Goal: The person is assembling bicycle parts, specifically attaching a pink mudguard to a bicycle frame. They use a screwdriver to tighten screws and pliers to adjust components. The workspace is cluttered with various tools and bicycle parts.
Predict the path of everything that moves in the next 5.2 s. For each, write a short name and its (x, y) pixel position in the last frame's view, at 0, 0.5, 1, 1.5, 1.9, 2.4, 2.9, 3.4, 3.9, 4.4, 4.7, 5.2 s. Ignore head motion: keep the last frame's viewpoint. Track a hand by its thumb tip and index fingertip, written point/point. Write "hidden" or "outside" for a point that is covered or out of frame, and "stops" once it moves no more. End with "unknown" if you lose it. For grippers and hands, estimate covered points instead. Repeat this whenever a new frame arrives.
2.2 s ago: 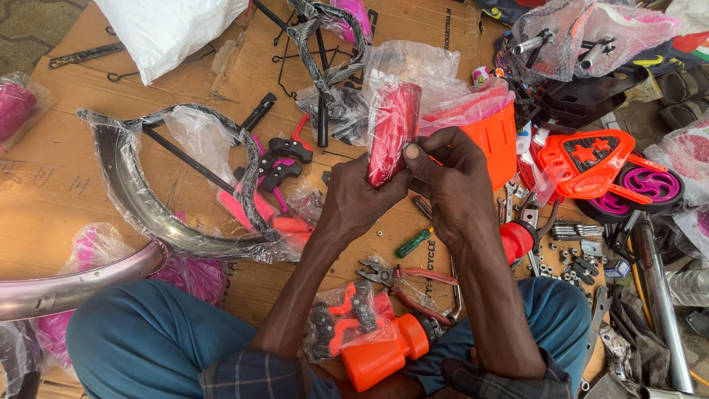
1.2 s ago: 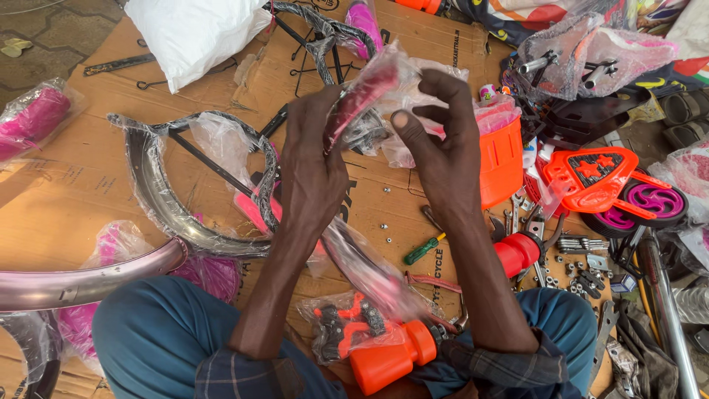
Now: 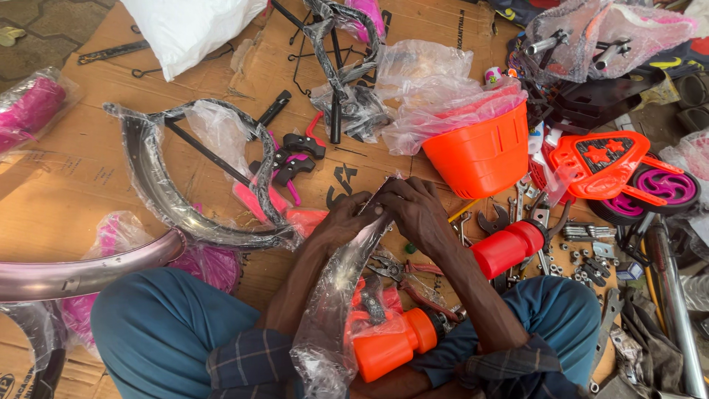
pink mudguard in plastic wrap: (338, 277) (330, 283) (331, 284) (331, 281) (333, 270) (349, 252) (353, 252) (350, 254) (355, 253) (349, 257) (342, 256) (335, 263)
black handlebar in plastic wrap: (332, 50) (332, 50) (332, 50) (332, 50) (332, 50) (317, 14) outside (431, 11) (407, 40) stops
black wire mudguard stay: (304, 60) (304, 60) (304, 60) (304, 60) (304, 60) (304, 60) (304, 60) (304, 60) (304, 60) (326, 87) (354, 221) (361, 228)
left hand: (381, 211)/(384, 208) (378, 216)/(380, 207) (376, 216)/(378, 208) (368, 219)/(369, 214) (378, 212)/(376, 209) (373, 210)/(369, 212) (373, 212)/(371, 212) (371, 214)/(370, 215) (369, 210)/(370, 210) (373, 211)/(379, 206) (374, 207)/(380, 202) (372, 213)/(375, 206)
right hand: (391, 215)/(379, 204) (388, 214)/(378, 208) (382, 214)/(380, 207) (379, 220)/(375, 211) (380, 178)/(373, 169) (318, 76)/(334, 82) (369, 51)/(371, 55) (406, 39)/(411, 47) (324, 79)/(333, 64) (352, 123)/(349, 125) (405, 256)/(397, 251) (357, 271)/(388, 204)

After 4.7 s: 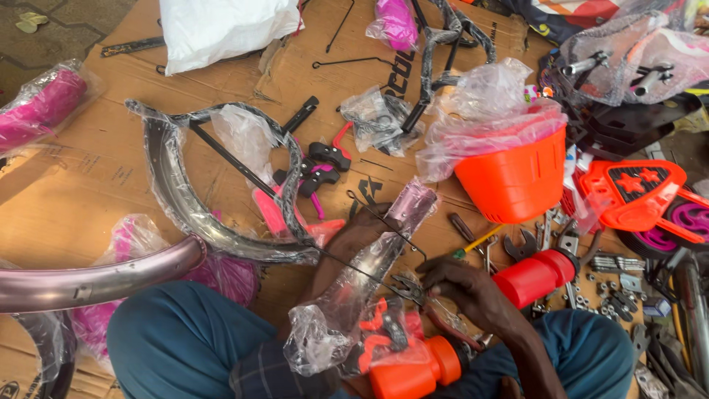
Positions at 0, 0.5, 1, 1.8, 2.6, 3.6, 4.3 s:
pink mudguard in plastic wrap: (360, 274) (353, 282) (362, 261) (363, 260) (357, 264) stops
black wire mudguard stay: (382, 246) (388, 253) (449, 210) (423, 215) (400, 219) stops
left hand: (396, 226)/(402, 220) (394, 233)/(397, 225) (392, 233)/(395, 230) (395, 221)/(393, 236) (378, 205)/(370, 212) (385, 221)/(372, 222) (384, 222)/(377, 224)
right hand: (433, 287)/(425, 281) (380, 297)/(416, 228) (432, 206)/(443, 187) (398, 215)/(398, 202) (414, 252)/(411, 243) (398, 224)/(389, 217) (395, 227)/(389, 214)

